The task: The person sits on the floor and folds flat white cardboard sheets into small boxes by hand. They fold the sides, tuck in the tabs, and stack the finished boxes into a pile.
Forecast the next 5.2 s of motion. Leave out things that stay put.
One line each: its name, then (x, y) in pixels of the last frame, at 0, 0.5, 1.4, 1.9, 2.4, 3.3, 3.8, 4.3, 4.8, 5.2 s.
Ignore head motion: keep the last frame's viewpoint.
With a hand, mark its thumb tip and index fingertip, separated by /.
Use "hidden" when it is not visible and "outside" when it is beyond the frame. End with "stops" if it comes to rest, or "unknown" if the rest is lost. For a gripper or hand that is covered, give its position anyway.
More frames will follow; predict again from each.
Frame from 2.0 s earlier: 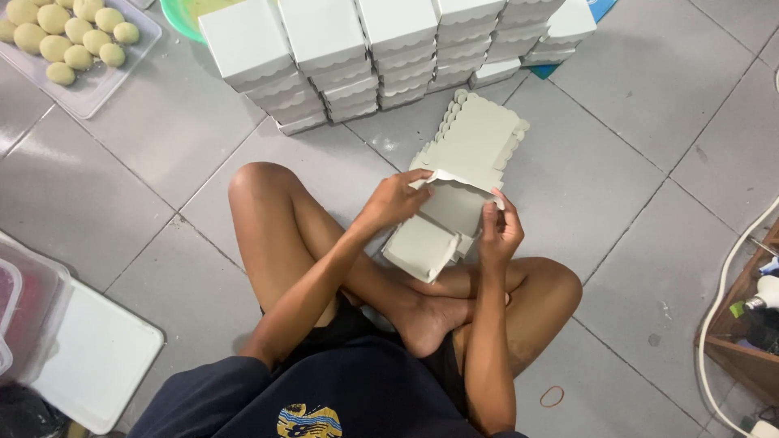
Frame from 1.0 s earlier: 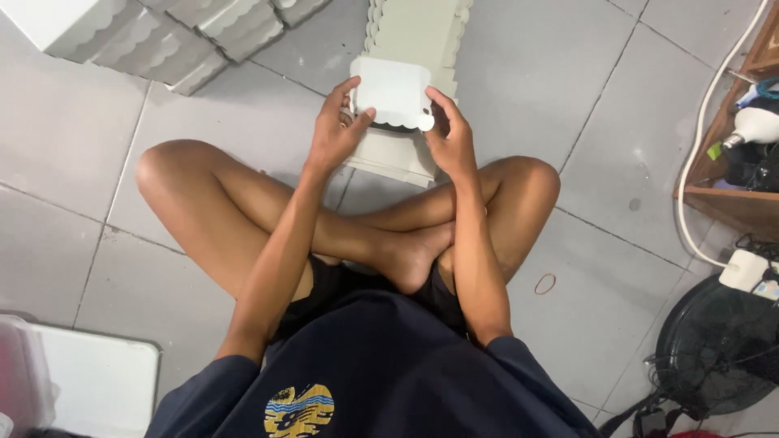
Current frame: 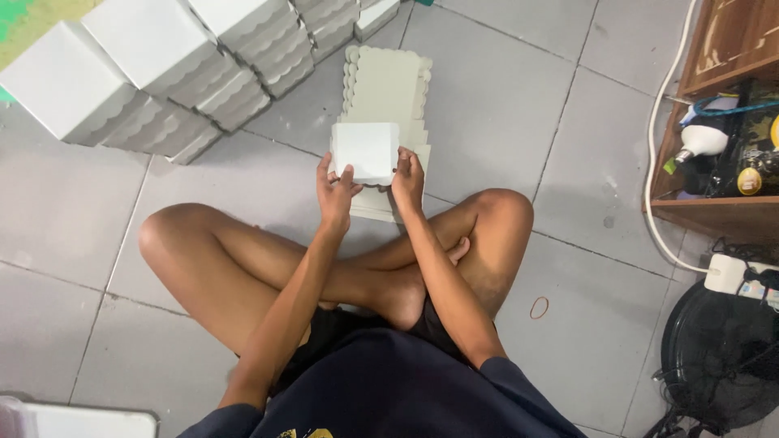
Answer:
small white cardboard box: (364, 153) (367, 149) (368, 147) (366, 143) (365, 139) (368, 136) (364, 135) (363, 130) stops
left hand: (348, 165)/(328, 155) (350, 167)/(335, 152) (381, 174)/(377, 145) (381, 175)/(378, 147) (388, 169)/(376, 150) (382, 171)/(387, 151) (371, 162)/(381, 145) (387, 174)/(390, 144) (380, 158)/(391, 137) (372, 158)/(389, 141)
right hand: (401, 154)/(394, 147) (412, 141)/(397, 145) (398, 153)/(407, 142) (396, 169)/(397, 147) (399, 171)/(404, 140) (391, 173)/(409, 143) (395, 165)/(391, 153) (397, 153)/(394, 148) (395, 160)/(390, 144) (388, 157)/(392, 136)

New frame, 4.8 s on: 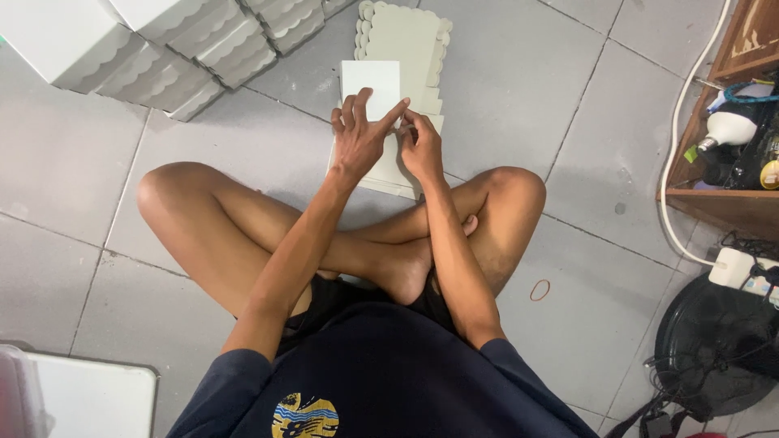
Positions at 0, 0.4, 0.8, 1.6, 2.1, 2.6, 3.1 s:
left hand: (390, 125)/(404, 103) (382, 124)/(401, 107) (375, 123)/(389, 92) (356, 106)/(330, 78) (351, 125)/(337, 92) (368, 133)/(372, 113) (364, 121)/(338, 106)
right hand: (406, 128)/(401, 110) (398, 125)/(404, 102) (402, 122)/(397, 112) (393, 127)/(388, 115) (378, 126)/(392, 109) (419, 107)/(400, 112) (408, 113)/(404, 110)

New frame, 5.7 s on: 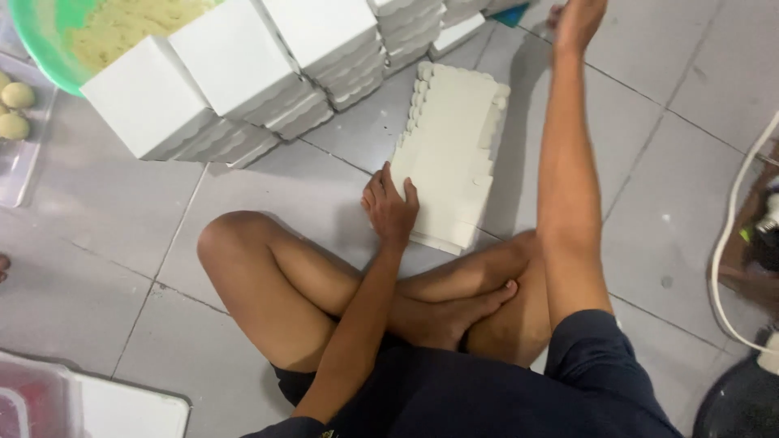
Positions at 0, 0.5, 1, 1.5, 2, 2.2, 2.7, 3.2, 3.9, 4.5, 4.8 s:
scalloped white cardboard box sheet: (448, 156) (462, 191) (459, 205) (449, 203) (447, 231) (445, 234) (437, 216) (432, 209) (437, 216) (422, 205) (422, 204)
left hand: (407, 181)/(387, 164) (410, 189)/(397, 171) (394, 200)/(399, 202) (411, 208)/(403, 200) (409, 208)/(403, 199) (412, 208)/(403, 204) (400, 205)/(391, 204) (395, 224)/(371, 206) (439, 258)/(429, 231) (434, 236)/(452, 217) (438, 237)/(458, 220)

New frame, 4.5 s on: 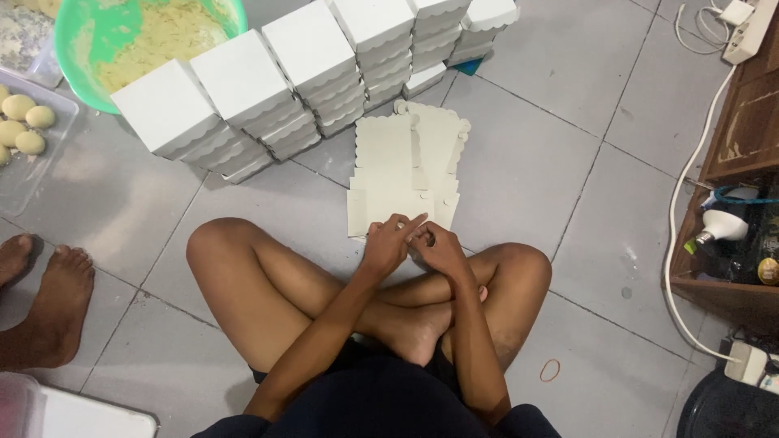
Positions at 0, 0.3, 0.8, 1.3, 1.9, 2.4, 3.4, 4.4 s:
scalloped white cardboard box sheet: (388, 183) (388, 182) (389, 184) (400, 179) (400, 180) (395, 181) (374, 232) (369, 220)
left hand: (407, 236)/(422, 218) (410, 236)/(427, 219) (411, 233)/(412, 224) (408, 226)/(415, 222) (412, 230)/(410, 218) (414, 232)/(412, 220) (427, 255)/(425, 258) (400, 218)/(404, 215)
right hand: (414, 238)/(416, 239) (426, 222)/(424, 219) (424, 222)/(437, 216) (419, 226)/(416, 233) (413, 228)/(413, 238) (416, 228)/(418, 233) (437, 227)/(438, 205) (419, 222)/(417, 223)

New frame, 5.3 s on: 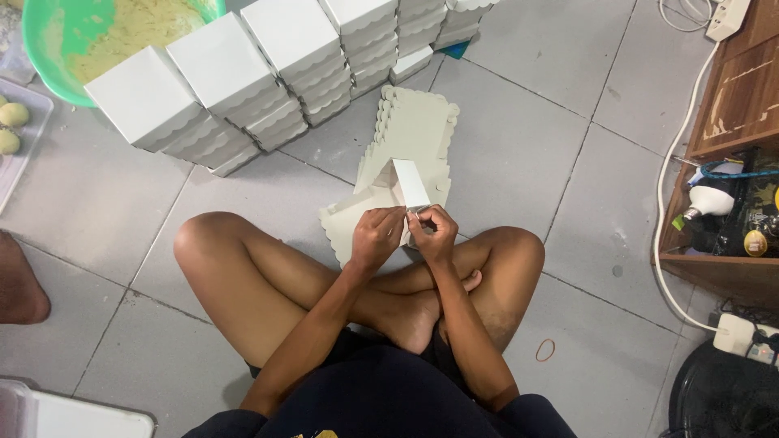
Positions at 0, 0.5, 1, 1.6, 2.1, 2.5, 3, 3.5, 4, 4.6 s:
scalloped white cardboard box sheet: (375, 207) (370, 205) (369, 205) (368, 207) (369, 209) (362, 217) (419, 184) (372, 200) (401, 180) (412, 182)
left hand: (400, 214)/(405, 213) (402, 211)/(402, 210) (400, 213)/(401, 207) (400, 215)/(408, 208) (404, 228)/(415, 206) (406, 222)/(407, 217) (422, 245)/(423, 244) (384, 241)/(388, 245) (393, 209)/(349, 176) (392, 221)/(384, 174)
right hand: (409, 213)/(417, 223) (417, 210)/(423, 220) (410, 209)/(413, 213) (410, 210)/(412, 212) (410, 207)/(420, 211) (432, 199)/(419, 216) (498, 195)/(445, 179) (440, 191)/(433, 187) (431, 217)/(443, 180) (418, 204)/(428, 184)

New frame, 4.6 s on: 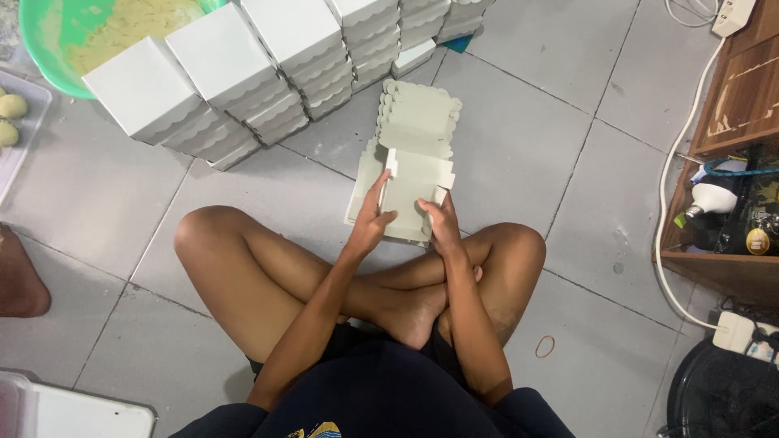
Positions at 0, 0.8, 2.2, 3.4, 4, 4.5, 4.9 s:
scalloped white cardboard box sheet: (414, 176) (391, 181) (366, 182) (377, 178) (381, 173) (395, 179) (402, 171)
left hand: (394, 216)/(386, 169) (375, 190)/(363, 176) (388, 199)/(386, 200) (400, 207)/(402, 204) (392, 199)/(397, 196) (411, 211)/(411, 197) (405, 212)/(409, 209)
right hand: (420, 200)/(431, 179) (424, 197)/(417, 187) (399, 204)/(408, 200) (409, 202)/(407, 208) (402, 202)/(405, 206) (407, 201)/(412, 208) (451, 189)/(423, 200)

